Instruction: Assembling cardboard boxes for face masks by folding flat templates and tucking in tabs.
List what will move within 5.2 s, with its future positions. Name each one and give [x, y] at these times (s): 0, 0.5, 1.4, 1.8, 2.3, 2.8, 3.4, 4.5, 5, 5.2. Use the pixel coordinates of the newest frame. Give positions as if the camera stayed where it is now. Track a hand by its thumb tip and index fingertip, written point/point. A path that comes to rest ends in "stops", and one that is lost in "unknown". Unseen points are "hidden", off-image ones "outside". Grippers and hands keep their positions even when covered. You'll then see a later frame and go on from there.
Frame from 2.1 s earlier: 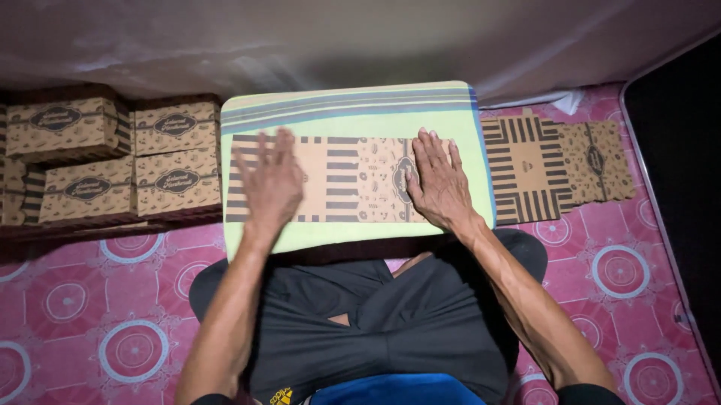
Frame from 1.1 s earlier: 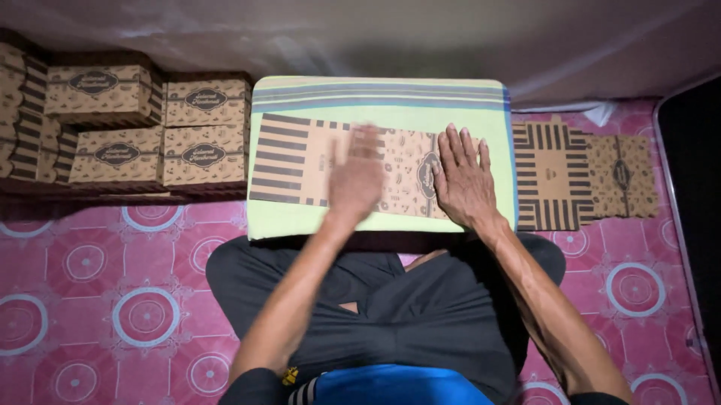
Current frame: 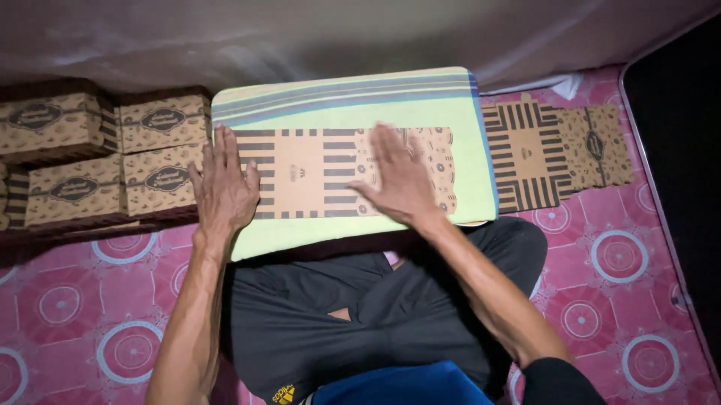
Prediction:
left hand: [252, 165]/[230, 132] [248, 166]/[229, 133] [367, 206]/[349, 173] [258, 210]/[236, 184] [351, 183]/[351, 173] [270, 155]/[253, 127] [395, 180]/[381, 141] [384, 232]/[373, 190] [393, 176]/[388, 140] [378, 168]/[376, 134]
right hand: [344, 181]/[371, 132] [414, 173]/[443, 130] [371, 188]/[369, 153] [369, 189]/[368, 153] [375, 183]/[372, 150] [383, 179]/[396, 137] [401, 168]/[404, 133] [398, 172]/[402, 136] stops

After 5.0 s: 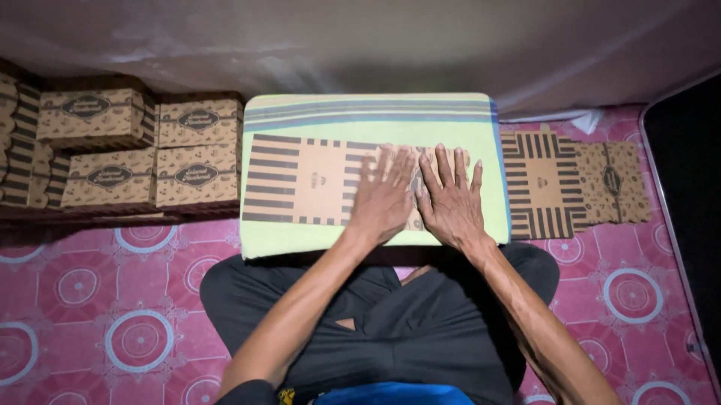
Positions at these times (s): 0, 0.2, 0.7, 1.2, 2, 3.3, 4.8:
left hand: [412, 192]/[410, 157] [398, 183]/[399, 150] [276, 170]/[266, 137] [281, 172]/[277, 134] [279, 173]/[274, 139] [281, 172]/[274, 142] [322, 172]/[301, 142]
right hand: [419, 190]/[423, 156] [420, 191]/[424, 157] [418, 191]/[422, 156] [296, 190]/[308, 146] [434, 191]/[461, 151] [454, 186]/[463, 152] [412, 183]/[417, 151]

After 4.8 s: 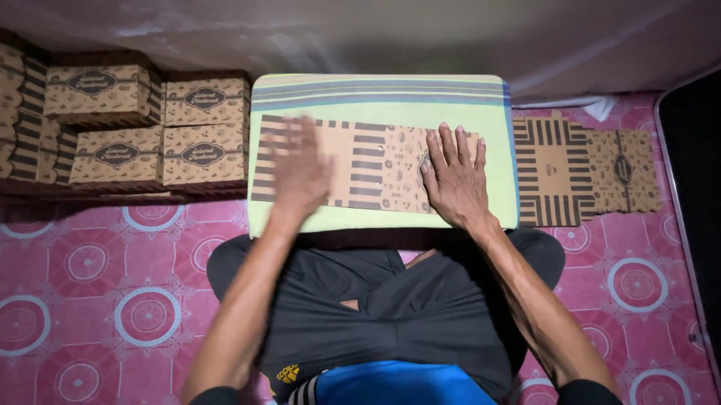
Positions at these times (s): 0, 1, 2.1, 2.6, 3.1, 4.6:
left hand: [334, 155]/[314, 124] [415, 193]/[398, 157] [316, 147]/[296, 120] [367, 172]/[363, 138] [298, 152]/[288, 118] [282, 145]/[270, 112]
right hand: [424, 169]/[430, 137] [422, 171]/[424, 139] [409, 190]/[421, 143] [371, 175]/[368, 140] [419, 169]/[428, 132] [438, 161]/[442, 130]

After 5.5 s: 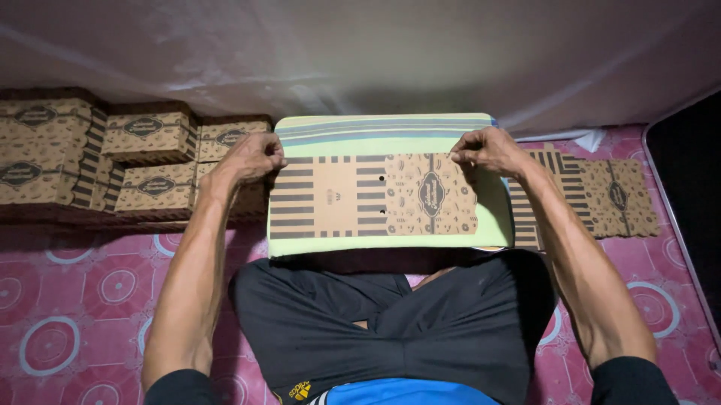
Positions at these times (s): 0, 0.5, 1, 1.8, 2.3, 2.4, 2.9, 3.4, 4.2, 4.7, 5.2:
printed brown cardboard box template: [374, 196] [375, 149] [382, 182] [375, 188] [360, 162] [359, 155] [363, 150] [366, 142] [372, 153] stops
left hand: [282, 163]/[280, 159] [276, 178]/[270, 178] [277, 196]/[267, 180] [279, 231]/[280, 229] [339, 240]/[332, 235] [339, 239]/[331, 234] [336, 210]/[311, 202] [325, 179]/[319, 192] [359, 207]/[358, 228] [346, 186]/[345, 202] [353, 228]/[341, 222]
right hand: [454, 162]/[452, 157] [485, 148]/[483, 149] [485, 206]/[494, 187] [477, 154]/[477, 154] [430, 107]/[416, 80] [410, 135]/[411, 112] [383, 229]/[398, 179] [406, 182]/[414, 191] [362, 233]/[364, 217] [362, 226]/[361, 222] [366, 223]/[363, 215]

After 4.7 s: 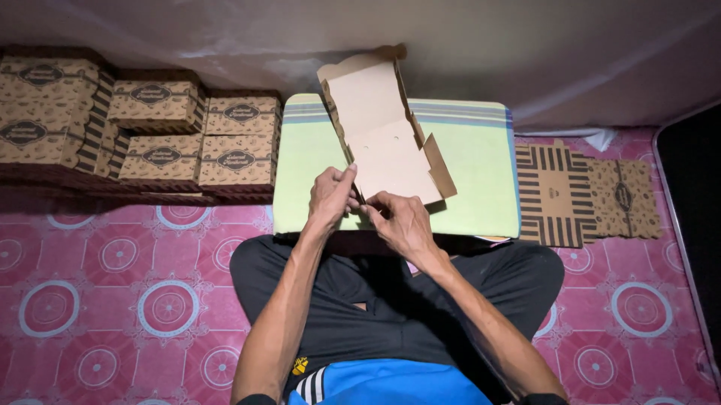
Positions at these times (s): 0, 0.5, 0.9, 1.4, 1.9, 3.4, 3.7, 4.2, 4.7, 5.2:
printed brown cardboard box template: [381, 135] [382, 137] [381, 139] [382, 139] [383, 138] [379, 139] [377, 136] [387, 146] [395, 145] [400, 144]
left hand: [353, 170]/[350, 186] [358, 213]/[345, 206] [362, 216]/[346, 205] [364, 212]/[350, 204] [368, 212]/[357, 206] [382, 206]/[370, 216] [376, 208]/[370, 217] [393, 224]/[390, 231] [350, 154]/[341, 161] [353, 143]/[353, 164]
right hand: [368, 212]/[367, 208] [372, 209]/[369, 201] [376, 210]/[375, 193] [375, 209]/[375, 203] [377, 207]/[373, 209] [382, 211]/[384, 212] [380, 209]/[382, 212] [378, 200]/[383, 196] [384, 208]/[380, 203] [382, 209]/[376, 202]

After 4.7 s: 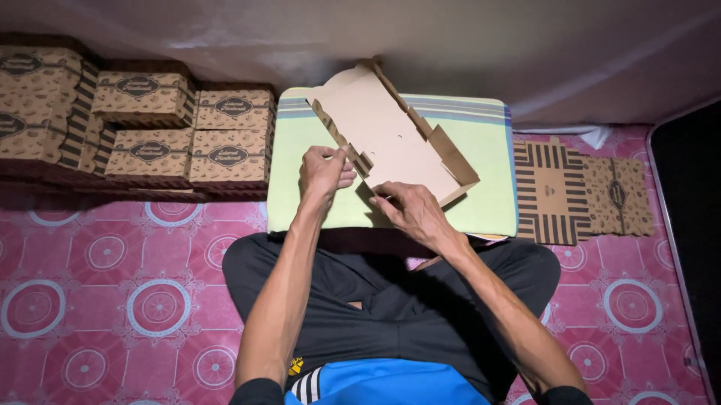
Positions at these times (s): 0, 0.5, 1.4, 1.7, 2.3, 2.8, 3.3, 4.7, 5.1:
printed brown cardboard box template: [390, 139] [394, 139] [391, 139] [395, 137] [406, 145] [402, 145] stops
left hand: [344, 148]/[336, 156] [347, 138]/[347, 160] [342, 135]/[338, 142] [344, 137]/[342, 150] [362, 168]/[358, 174] [365, 171]/[349, 171] [359, 187]/[364, 191] [368, 183]/[370, 190] [374, 181]/[371, 188]
right hand: [379, 202]/[375, 197] [377, 204]/[371, 197] [373, 202]/[369, 196] [377, 196]/[382, 182] [378, 188]/[381, 177] [381, 182]/[381, 182] [382, 180]/[382, 181] [378, 179]/[380, 181] [379, 171]/[382, 179]

